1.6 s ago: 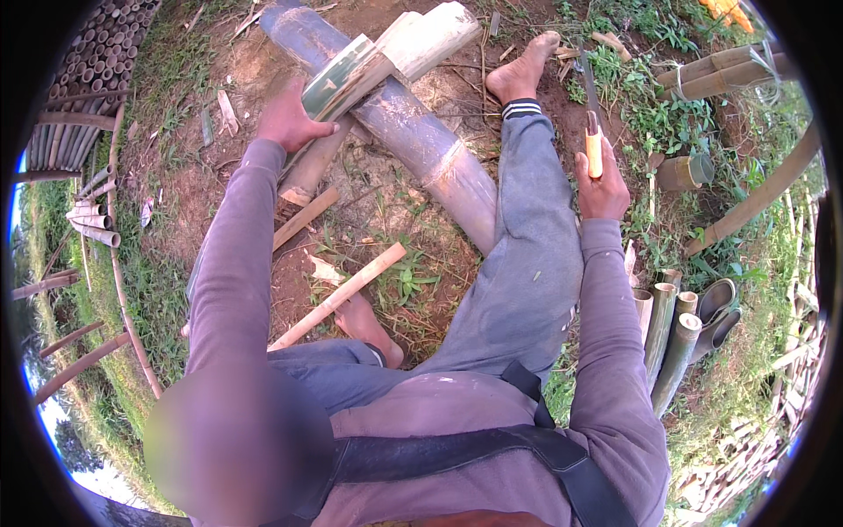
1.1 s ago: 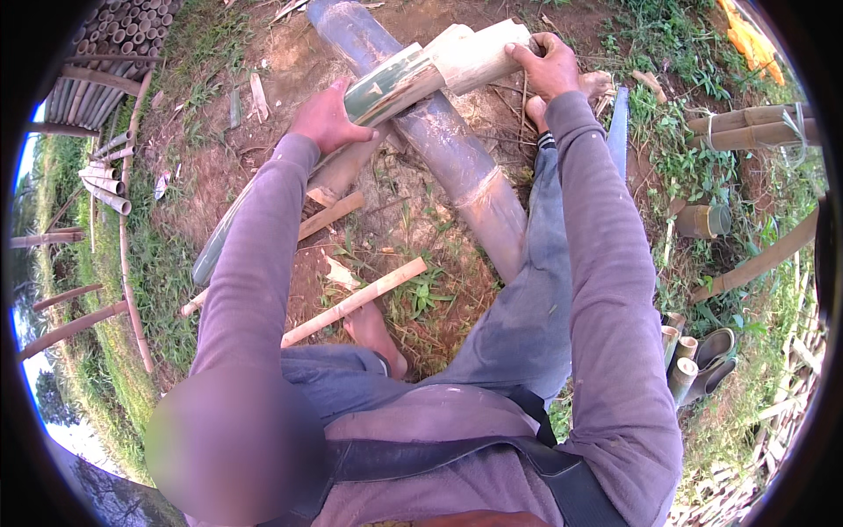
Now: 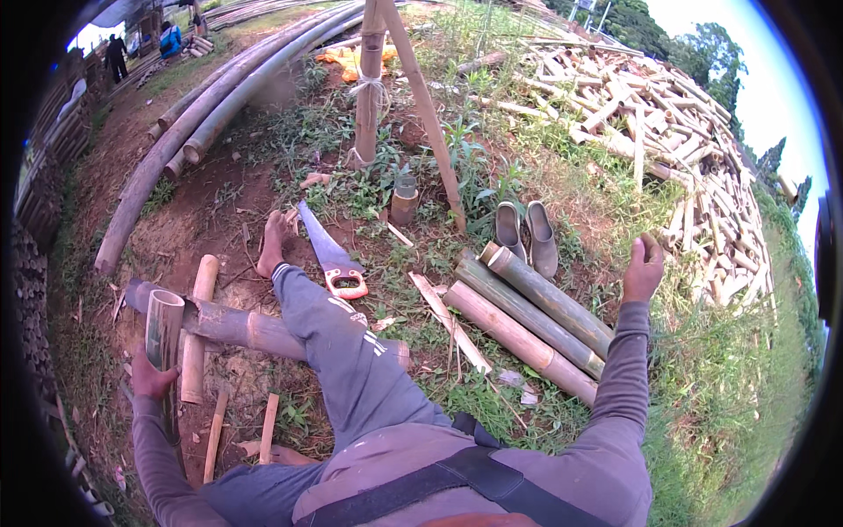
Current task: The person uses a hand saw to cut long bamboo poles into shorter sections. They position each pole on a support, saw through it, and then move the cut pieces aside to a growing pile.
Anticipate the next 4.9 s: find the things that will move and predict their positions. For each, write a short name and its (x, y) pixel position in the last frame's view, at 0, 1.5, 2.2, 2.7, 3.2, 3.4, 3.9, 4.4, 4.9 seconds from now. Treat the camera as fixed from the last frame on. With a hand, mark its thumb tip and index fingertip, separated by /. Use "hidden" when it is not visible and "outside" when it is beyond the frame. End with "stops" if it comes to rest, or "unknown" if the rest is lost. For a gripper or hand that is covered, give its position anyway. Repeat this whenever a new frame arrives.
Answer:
short green bamboo section with split end: (161, 375) (199, 236) (527, 370) (452, 429) stops
left hand: (175, 370)/(149, 339) (37, 324)/(53, 244) (199, 357)/(195, 341) unknown
right hand: (633, 242)/(638, 237) (236, 336)/(211, 223) (541, 399)/(551, 365) (502, 296)/(507, 261) (207, 377)/(116, 300) (177, 270)/(152, 206) (197, 248)/(183, 195) (267, 384)/(246, 373) (290, 411)/(269, 394)

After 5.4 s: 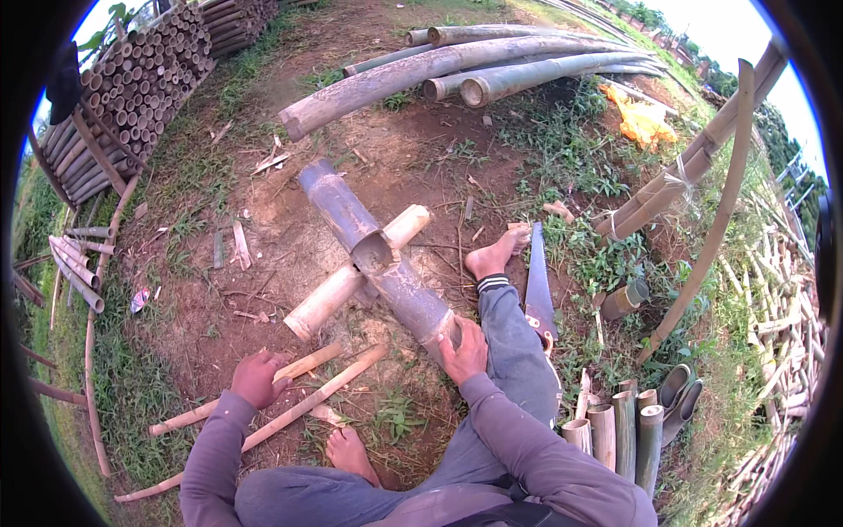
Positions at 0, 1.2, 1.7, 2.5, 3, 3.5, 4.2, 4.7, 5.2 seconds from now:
long green bamboo pole: (580, 65) (580, 65) (574, 74) (589, 112) (590, 146) (549, 168) (519, 219) (406, 289) (355, 304)
left hand: (289, 383)/(284, 359) (338, 333)/(316, 291) (343, 334)/(321, 282) (341, 333)/(319, 284) (467, 306)/(437, 269) (298, 370)/(315, 362) (171, 491)/(181, 430) outside/(148, 483) (167, 515)/(156, 459)
right hand: (440, 340)/(456, 317) (489, 103)/(496, 123) (506, 75)/(494, 80) (543, 148)/(532, 149) (498, 266)/(497, 263) (429, 333)/(399, 339) (366, 308)/(337, 298) (525, 252)/(461, 247) (420, 263)/(369, 254)

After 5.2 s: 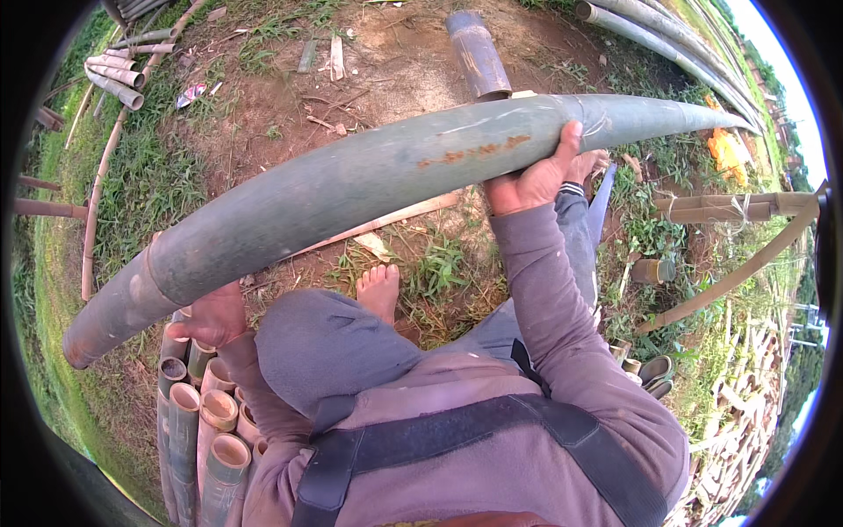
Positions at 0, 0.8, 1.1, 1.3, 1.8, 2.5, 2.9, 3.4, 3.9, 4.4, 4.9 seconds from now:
long green bamboo pole: (527, 129) (457, 123) (376, 107) (345, 131) (298, 166) stops
long thin bamboo measuring slat: (323, 242) (323, 242) (323, 242) (323, 242) (252, 273) (175, 278) (170, 290) (165, 294) (165, 290) (161, 244) (217, 197)
left hand: (157, 335)/(162, 263) (110, 343)/(111, 307) (159, 234)/(177, 206) (167, 223)/(183, 213) (254, 243)/(226, 266) (154, 281)/(174, 261) (155, 281)/(165, 271) (142, 296)/(146, 287) (143, 293)/(147, 285) (225, 202)/(207, 192) (264, 186)/(260, 169)
right hand: (585, 128)/(530, 100) (574, 107)/(538, 99) (367, 112)/(351, 125) (348, 170)/(356, 172) (435, 221)/(431, 200) (485, 158)/(482, 140) (436, 198)/(423, 170) (349, 220)/(333, 196) (347, 214)/(329, 192) (331, 156)/(318, 135) (401, 211)/(396, 182)

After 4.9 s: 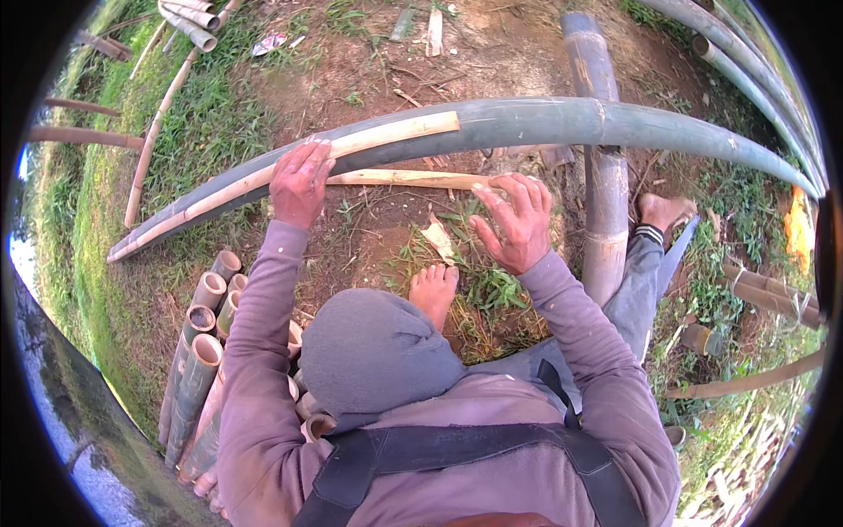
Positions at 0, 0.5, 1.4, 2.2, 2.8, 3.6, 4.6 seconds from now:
hand saw with orange handle: (673, 257) (664, 277) (649, 257) (478, 238) (478, 258) (641, 237) (596, 232)
long green bamboo pole: (494, 123) (494, 123) (494, 123) (494, 123) (494, 123) (498, 110) (539, 118)
long thin bamboo measuring slat: (273, 171) (279, 156) (250, 181) (251, 178) (250, 180) (272, 240) (272, 240)
left hand: (328, 163)/(326, 144) (321, 154)/(319, 134) (329, 153)/(325, 136) (333, 149)/(329, 132) (331, 151)/(327, 136) (335, 177)/(329, 120) (432, 164)/(429, 113)
right hand: (476, 220)/(477, 188) (631, 308)/(634, 303) (613, 310)/(620, 298) (476, 271)/(484, 260) (483, 300)/(490, 286) (592, 307)/(602, 302) (581, 292)/(594, 278)

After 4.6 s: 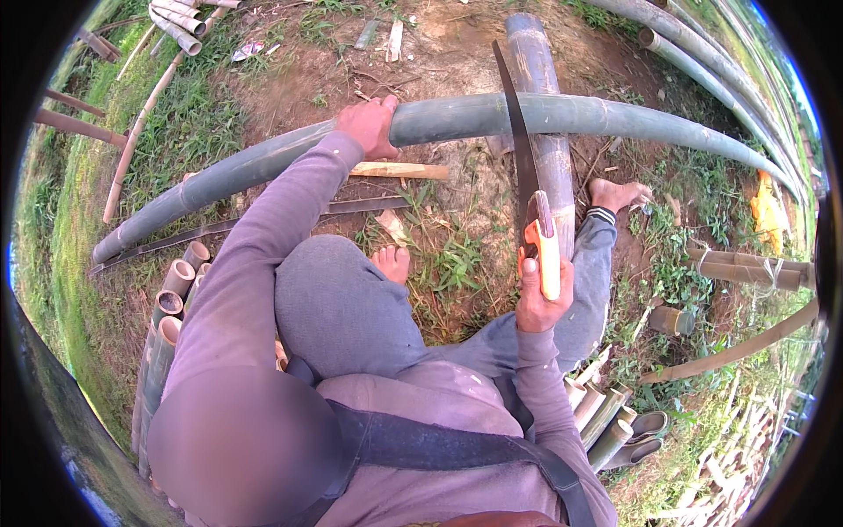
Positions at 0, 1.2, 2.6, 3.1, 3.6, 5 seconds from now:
hand saw with orange handle: (529, 184) (524, 192) (519, 142) (513, 120) (515, 113) (525, 188)
left hand: (391, 151)/(391, 106) (394, 147)/(392, 104) (400, 143)/(416, 94) (401, 138)/(412, 98) (402, 137)/(412, 98) (398, 146)/(412, 97)
right hand: (529, 261)/(542, 249) (534, 275)/(555, 251) (529, 200)/(545, 180) (523, 181)/(539, 163) (527, 171)/(540, 152) (543, 266)/(556, 240)

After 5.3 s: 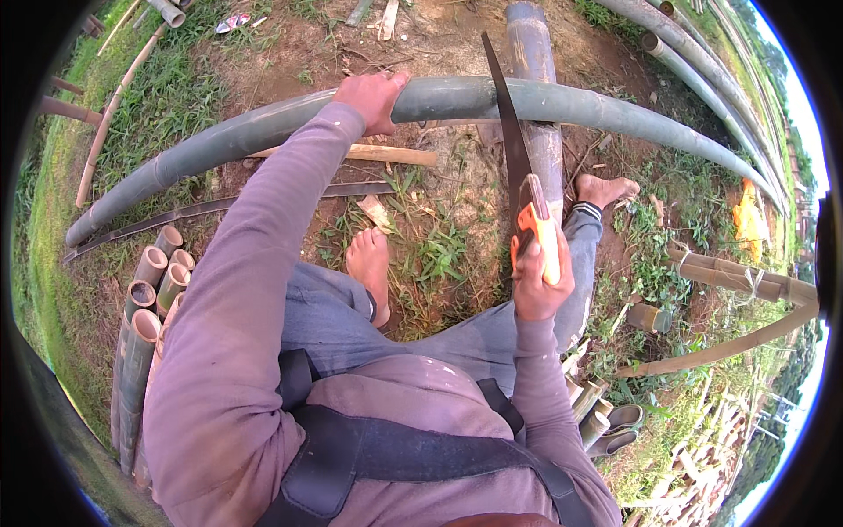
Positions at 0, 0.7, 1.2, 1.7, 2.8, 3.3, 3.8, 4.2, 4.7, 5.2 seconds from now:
hand saw with orange handle: (519, 165) (521, 209) (517, 206) (518, 208) (525, 103) (518, 127) (515, 135) (515, 129) (549, 122) (528, 158)
long green bamboo pole: (483, 97) (482, 100) (479, 98) (473, 98) (492, 94) (479, 106) (473, 105) (483, 105) (506, 91) (487, 107)
left hand: (387, 126)/(403, 75) (388, 130)/(406, 79) (389, 129)/(402, 78) (385, 129)/(401, 74) (390, 124)/(405, 73) (381, 138)/(403, 85) (385, 139)/(401, 83) (383, 138)/(410, 81) (387, 121)/(419, 54) (386, 136)/(416, 77)
right hand: (532, 246)/(544, 224) (528, 293)/(543, 267) (526, 294)/(539, 268) (525, 300)/(544, 275) (538, 149)/(551, 134) (524, 184)/(539, 161) (507, 197)/(534, 174) (519, 192)/(539, 171) (556, 192)/(567, 167) (543, 226)/(561, 207)

